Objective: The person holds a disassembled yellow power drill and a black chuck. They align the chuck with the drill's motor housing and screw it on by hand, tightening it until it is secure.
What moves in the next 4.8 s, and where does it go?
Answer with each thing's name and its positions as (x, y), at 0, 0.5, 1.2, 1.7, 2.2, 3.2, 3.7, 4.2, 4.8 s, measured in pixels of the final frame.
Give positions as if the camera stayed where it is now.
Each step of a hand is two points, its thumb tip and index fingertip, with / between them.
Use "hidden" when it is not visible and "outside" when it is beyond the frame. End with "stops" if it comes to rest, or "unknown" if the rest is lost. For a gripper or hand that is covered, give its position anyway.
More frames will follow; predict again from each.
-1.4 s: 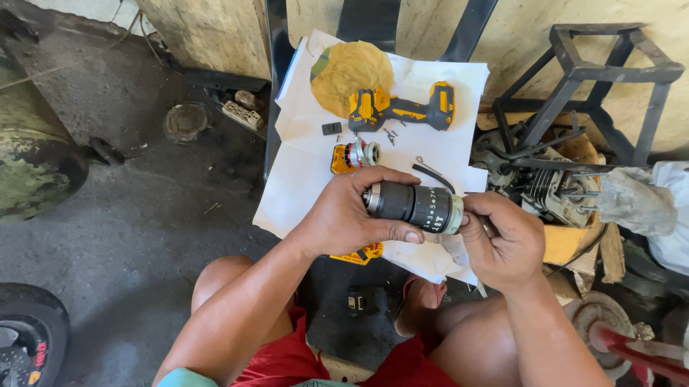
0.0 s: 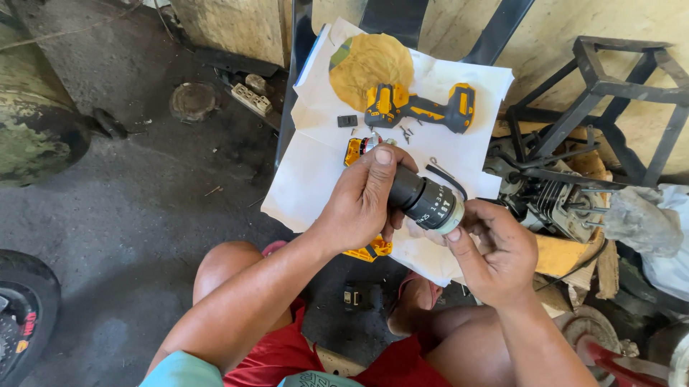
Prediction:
black drill chuck and gearbox assembly: (420, 198) (434, 203) (453, 211) (453, 212) (453, 209) (453, 212) (452, 209) (451, 211) (454, 206)
left hand: (378, 154)/(417, 173) (394, 167)/(428, 173) (413, 193)/(430, 182) (406, 165)/(405, 214) (426, 225)/(436, 167) (408, 172)/(424, 168) (425, 222)/(429, 156) (425, 182)/(409, 207) (424, 209)/(424, 178)
right hand: (459, 230)/(462, 215) (470, 226)/(477, 214) (459, 241)/(488, 199) (458, 240)/(487, 201) (459, 238)/(488, 197) (457, 238)/(486, 202) (458, 239)/(486, 200) stops

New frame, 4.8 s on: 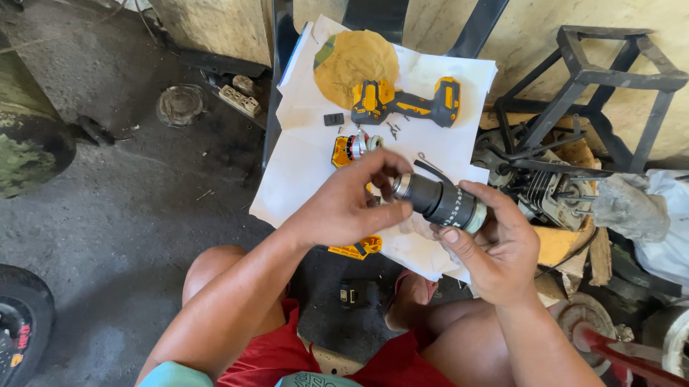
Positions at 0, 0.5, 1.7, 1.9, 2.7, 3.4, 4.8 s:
black drill chuck and gearbox assembly: (439, 201) (443, 198) (433, 203) (429, 206) (413, 200) (415, 191) (424, 206)
left hand: (408, 205)/(408, 174) (398, 209)/(406, 156) (393, 226)/(409, 153) (409, 183)/(406, 201) (387, 227)/(394, 165) (400, 198)/(395, 185) (408, 229)/(412, 172)
right hand: (456, 231)/(473, 188) (454, 226)/(470, 182) (451, 230)/(468, 187) (439, 233)/(458, 188) (432, 226)/(449, 180) (433, 222)/(448, 174) (435, 230)/(456, 182)

